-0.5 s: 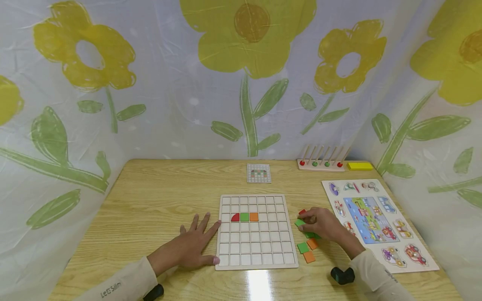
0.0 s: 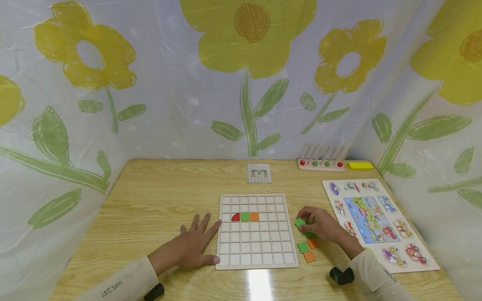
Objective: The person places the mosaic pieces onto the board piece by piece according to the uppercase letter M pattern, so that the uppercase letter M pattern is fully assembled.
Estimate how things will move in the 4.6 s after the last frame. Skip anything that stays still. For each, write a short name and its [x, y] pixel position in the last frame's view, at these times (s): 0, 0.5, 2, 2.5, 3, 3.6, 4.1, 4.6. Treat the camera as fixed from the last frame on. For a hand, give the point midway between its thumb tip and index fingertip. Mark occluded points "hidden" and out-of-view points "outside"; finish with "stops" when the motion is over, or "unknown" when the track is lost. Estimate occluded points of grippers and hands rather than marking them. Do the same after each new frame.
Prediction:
green square tile: [300, 222] [298, 219] [284, 216] [280, 214] [273, 215] [268, 215] [264, 216] [263, 216]
right hand: [291, 221] [290, 216] [277, 213] [273, 212] [267, 213] [261, 214] [257, 214] [256, 215]

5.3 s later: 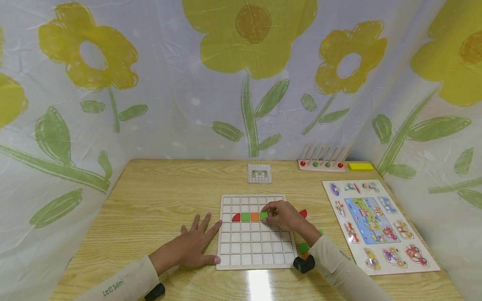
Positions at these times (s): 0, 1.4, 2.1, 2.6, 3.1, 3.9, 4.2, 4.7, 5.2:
red quarter-circle tile: [304, 213] [304, 213] [304, 213] [304, 212] [303, 213] [301, 213] [299, 211] [296, 212] [292, 212]
right hand: [256, 215] [272, 209] [295, 210] [294, 211] [295, 212] [292, 213] [290, 210] [286, 210] [283, 210]

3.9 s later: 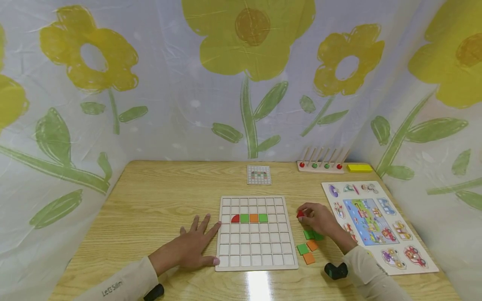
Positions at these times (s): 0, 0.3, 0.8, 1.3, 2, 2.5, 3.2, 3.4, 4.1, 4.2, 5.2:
red quarter-circle tile: [300, 214] [298, 212] [295, 213] [291, 213] [286, 214] [281, 215] [276, 216] [274, 216] stops
right hand: [291, 214] [289, 211] [285, 211] [282, 211] [278, 213] [273, 213] [268, 214] [266, 214] [264, 216] [264, 216] [271, 212]

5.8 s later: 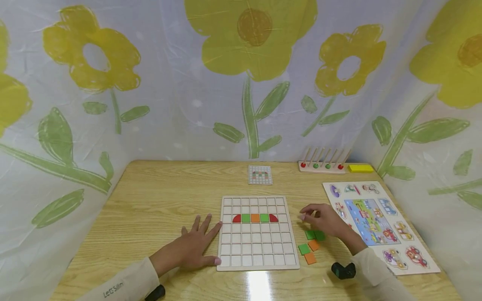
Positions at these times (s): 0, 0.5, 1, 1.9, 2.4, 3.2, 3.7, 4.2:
green square tile: [320, 236] [320, 236] [319, 236] [320, 235] [317, 227] [288, 221] [276, 222] [264, 223]
right hand: [294, 214] [308, 226] [310, 231] [310, 234] [305, 226] [280, 220] [269, 221] [258, 223]

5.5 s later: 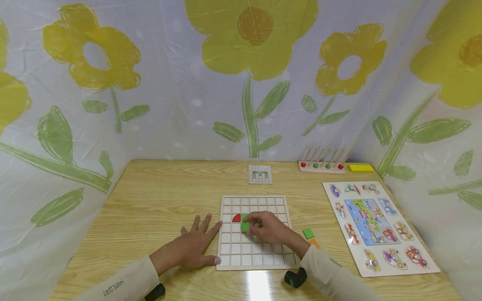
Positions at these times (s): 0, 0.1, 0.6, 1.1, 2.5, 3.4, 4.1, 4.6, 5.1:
green square tile: [246, 227] [244, 227] [238, 227] stops
orange square tile: [314, 243] [314, 243] [314, 243] [314, 243] [314, 243] [314, 243] [313, 243] [314, 244] [312, 230]
right hand: [239, 226] [238, 225] [232, 225] [229, 226] [250, 218] [297, 233] [305, 241] [306, 241] [301, 228]

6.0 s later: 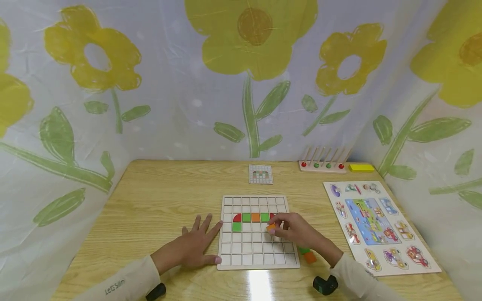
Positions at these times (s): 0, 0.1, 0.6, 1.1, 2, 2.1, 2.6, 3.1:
orange square tile: [271, 227] [267, 228] [255, 233] [249, 234] [239, 236] stops
right hand: [262, 227] [259, 228] [248, 232] [242, 233] [234, 235] stops

